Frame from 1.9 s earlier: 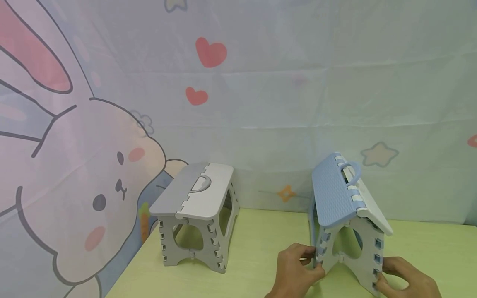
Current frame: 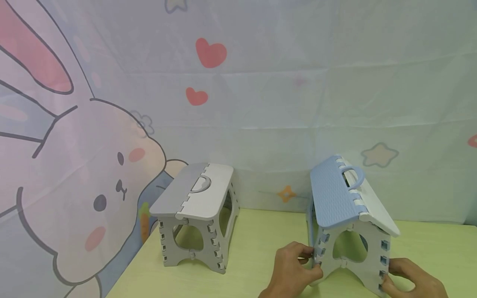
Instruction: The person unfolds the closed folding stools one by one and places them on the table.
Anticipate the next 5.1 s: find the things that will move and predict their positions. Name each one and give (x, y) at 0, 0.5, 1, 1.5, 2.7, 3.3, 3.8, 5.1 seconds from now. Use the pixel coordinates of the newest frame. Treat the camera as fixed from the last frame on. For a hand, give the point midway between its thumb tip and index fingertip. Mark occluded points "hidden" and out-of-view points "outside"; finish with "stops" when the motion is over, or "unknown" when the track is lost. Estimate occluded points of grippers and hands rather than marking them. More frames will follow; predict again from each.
left hand: (310, 253) (310, 253) (310, 252) (309, 252) (309, 252) (310, 252) (310, 252) (308, 226)
right hand: (369, 263) (370, 262) (371, 262) (374, 262) (377, 261) (379, 260) (380, 260) (396, 234)

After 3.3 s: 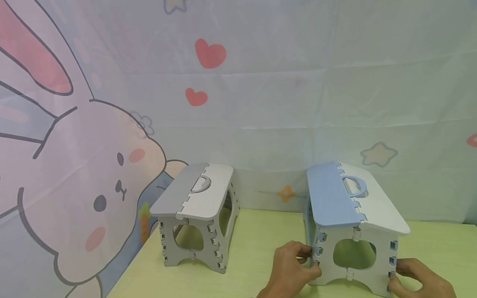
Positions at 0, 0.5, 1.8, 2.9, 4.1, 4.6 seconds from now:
blue and white folding stool: (353, 226) (354, 226) (354, 228) (355, 227) (355, 228) (364, 229)
left hand: (309, 253) (309, 253) (307, 228) (313, 211) (316, 212) (324, 213)
right hand: (377, 262) (378, 261) (394, 236) (392, 217) (393, 215) (403, 217)

